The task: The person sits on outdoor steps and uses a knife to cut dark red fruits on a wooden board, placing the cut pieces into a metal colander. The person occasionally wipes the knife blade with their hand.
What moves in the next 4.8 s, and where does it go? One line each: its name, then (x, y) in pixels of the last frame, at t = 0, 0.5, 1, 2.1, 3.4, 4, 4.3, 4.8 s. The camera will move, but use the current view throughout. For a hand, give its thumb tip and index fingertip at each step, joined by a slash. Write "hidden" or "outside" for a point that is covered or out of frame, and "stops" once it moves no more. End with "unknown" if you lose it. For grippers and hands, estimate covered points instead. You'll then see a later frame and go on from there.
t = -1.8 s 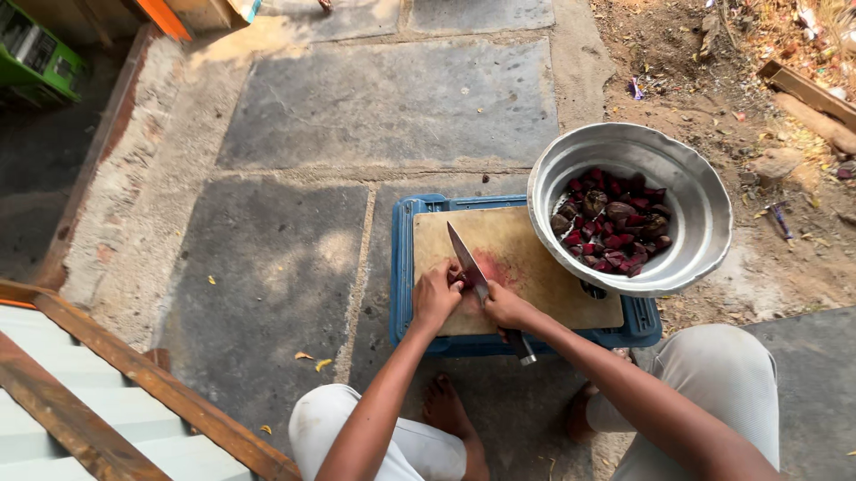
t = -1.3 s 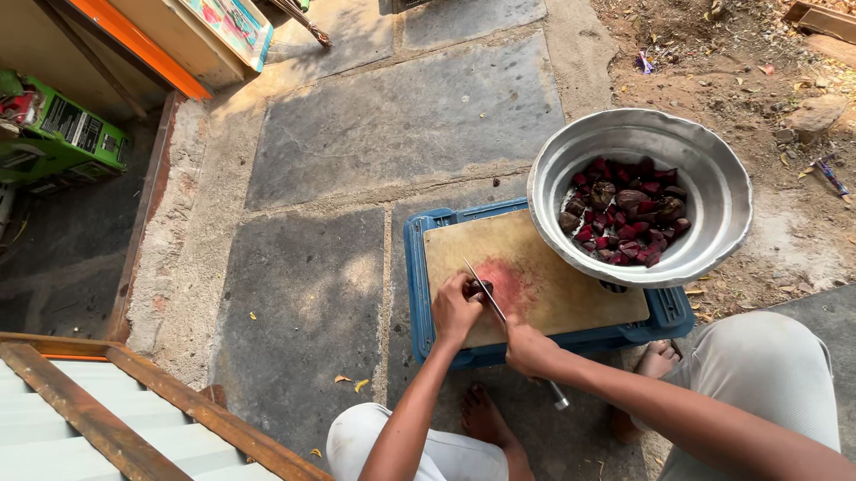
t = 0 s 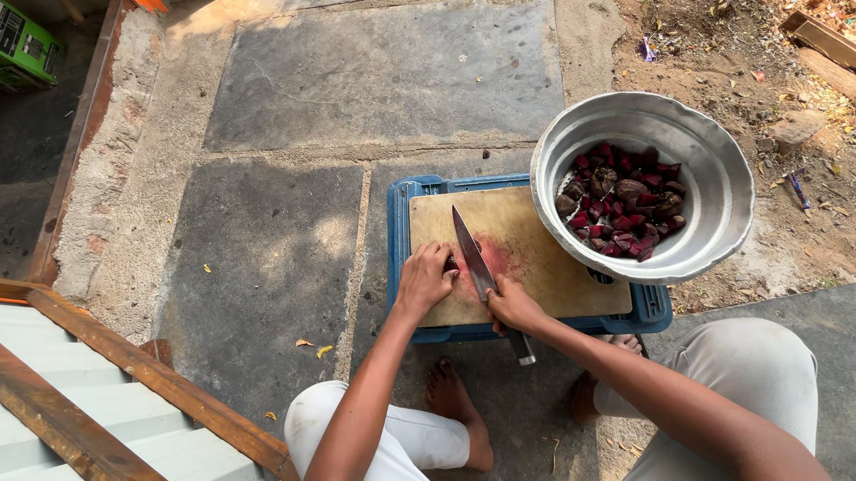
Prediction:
rounded dark beetroot chunk: (449, 266) (454, 267) (451, 273) (472, 253) (450, 259) (463, 262) (449, 268) (458, 257)
left hand: (456, 272)/(448, 254) (441, 266)/(448, 259) (445, 270)/(450, 266) (476, 259)/(476, 243) (459, 263)/(454, 253) (473, 268)/(468, 259) (460, 270)/(452, 265) (468, 260)/(465, 247)

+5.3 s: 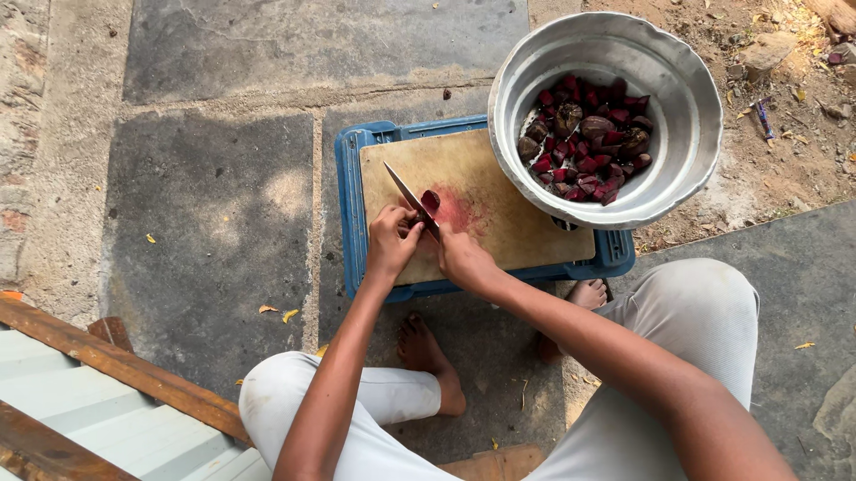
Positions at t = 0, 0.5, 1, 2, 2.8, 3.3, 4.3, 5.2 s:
rounded dark beetroot chunk: (411, 223) (418, 205) (407, 207) (405, 206) (390, 209) (393, 212) (396, 209) (398, 206)
left hand: (423, 222)/(415, 214) (430, 208)/(425, 195) (421, 204)/(413, 195) (421, 213)/(411, 197) (407, 212)/(396, 196) (405, 216)/(401, 201) (408, 213)/(399, 203) (407, 209)/(401, 197)

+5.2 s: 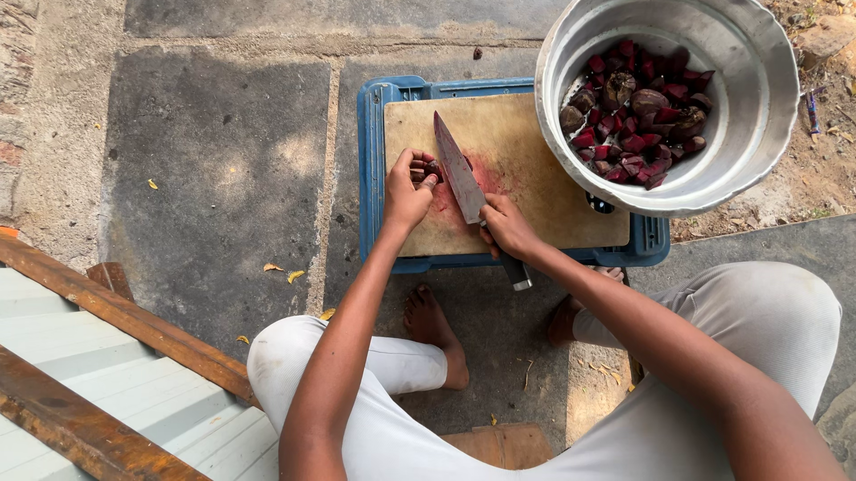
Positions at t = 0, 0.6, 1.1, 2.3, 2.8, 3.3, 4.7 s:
rounded dark beetroot chunk: (427, 171) (437, 169) (464, 177) (440, 164) (433, 165) (407, 164) (413, 165)
left hand: (435, 176)/(430, 162) (445, 179)/(439, 162) (470, 188)/(477, 165) (434, 170)/(447, 153) (433, 169)/(433, 156) (414, 168)/(411, 155) (412, 178)/(420, 151)
right hand: (483, 210)/(479, 219) (475, 219)/(480, 221) (470, 220)/(481, 216) (469, 220)/(480, 217) (468, 221)/(480, 217) (480, 227)/(478, 210) (480, 217)/(483, 220)

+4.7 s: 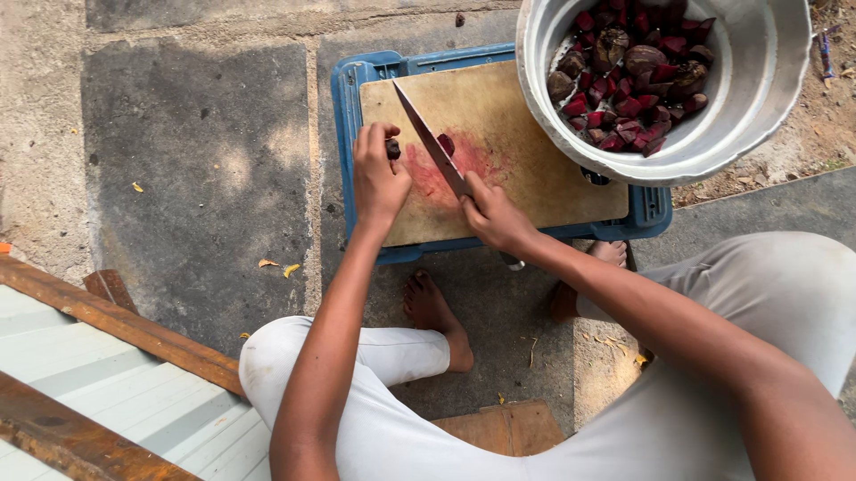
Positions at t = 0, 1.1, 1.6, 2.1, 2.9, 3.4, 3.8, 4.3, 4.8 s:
large kitchen knife with black handle: (452, 176) (478, 150) (512, 234) (543, 312) (505, 218) (511, 186) (502, 173) (504, 174) (498, 163)
dark red beetroot slice: (445, 144) (421, 157) (369, 101) (382, 43) (451, 169) (441, 185) (488, 176) (499, 159) (497, 158)
left hand: (391, 161)/(397, 133) (434, 160)/(434, 134) (415, 56)/(396, 53) outside (481, 161)/(479, 144) (466, 173)/(467, 157) (473, 175)/(469, 161) (473, 171)/(466, 160) (469, 167)/(462, 155)
right hand: (464, 199)/(467, 202) (485, 183)/(491, 151) (509, 283)/(518, 249) (549, 344)/(552, 327) (506, 270)/(513, 225) (506, 215)/(514, 176) (502, 200)/(506, 167) (501, 205)/(503, 173) (505, 213)/(500, 168)

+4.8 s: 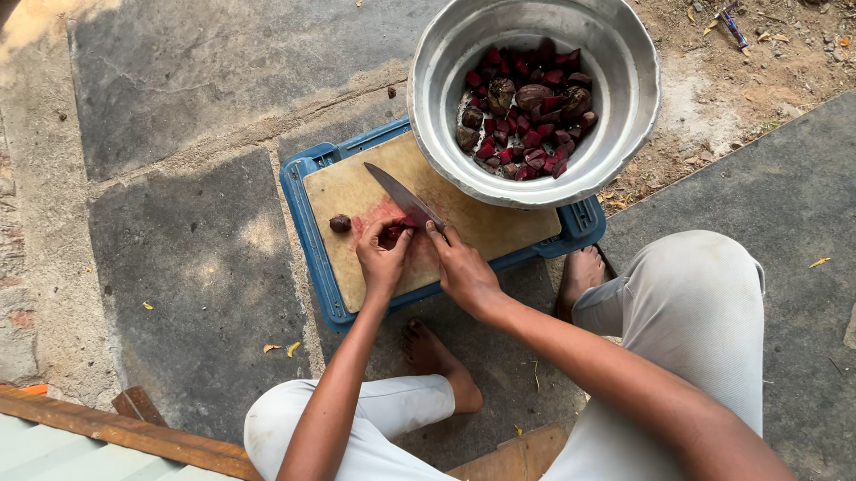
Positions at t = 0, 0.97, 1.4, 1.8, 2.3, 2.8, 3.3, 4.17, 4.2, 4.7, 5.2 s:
large kitchen knife with black handle: (428, 220) (438, 223) (434, 220) (434, 219) (427, 218) (431, 221) (417, 222) (360, 212) (358, 210) (399, 129) (408, 98)
dark red beetroot slice: (392, 234) (400, 231) (405, 228) (407, 230) (401, 225) (401, 231) (397, 226) (385, 269) stops
left hand: (409, 229)/(402, 221) (410, 231)/(401, 225) (413, 233)/(405, 227) (414, 234)/(407, 224) (413, 231)/(405, 223) (412, 231)/(404, 223) (414, 223)/(404, 219) (199, 222)/(278, 125) (195, 224)/(276, 124) (374, 205)/(342, 143) (298, 233)/(258, 248)
right hand: (448, 260)/(431, 224) (443, 254)/(437, 224) (440, 253)/(436, 221) (441, 255)/(433, 220) (443, 257)/(429, 223) (444, 258)/(430, 227) (434, 258)/(420, 227) (412, 275)/(416, 217) (411, 274)/(415, 216) (414, 218)/(437, 159) (414, 186)/(439, 125)

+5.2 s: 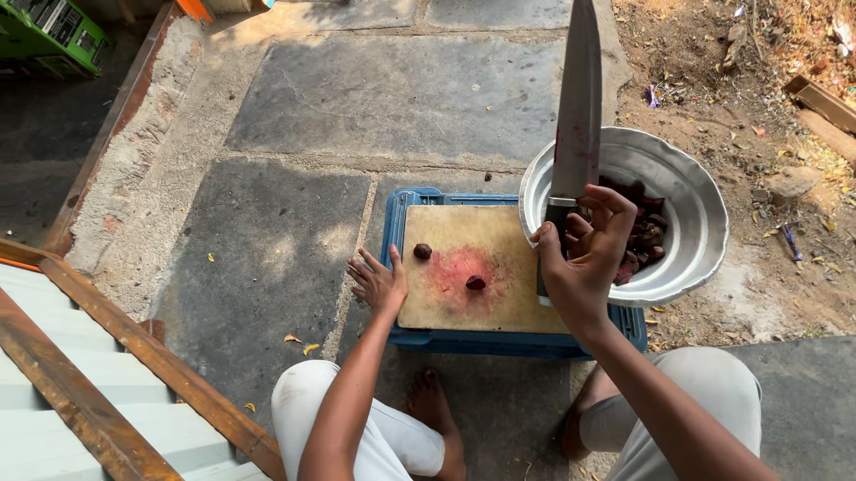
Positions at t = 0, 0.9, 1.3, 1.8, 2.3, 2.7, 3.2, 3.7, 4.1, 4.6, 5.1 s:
large kitchen knife with black handle: (572, 167) (550, 185) (540, 192) (462, 241) (450, 244) (444, 253) (456, 242) (491, 227) (453, 249) (443, 250) (437, 252)
left hand: (393, 246)/(354, 244) (324, 220)/(364, 214) (338, 199)/(426, 178) (371, 201)/(435, 179) (382, 203)/(447, 179) (379, 202)/(447, 178) (379, 197)/(457, 173) (363, 191)/(477, 157) (343, 190)/(443, 149) (337, 190)/(436, 146) (339, 193)/(423, 150)
right hand: (546, 226)/(586, 191) (535, 230)/(567, 196) (527, 238)/(555, 199) (477, 295)/(489, 246) (472, 296)/(478, 257) (468, 301)/(471, 271) (472, 302)/(481, 263) (488, 300)/(516, 260) (476, 312)/(489, 283) (468, 313)/(473, 283) (463, 312)/(470, 284)

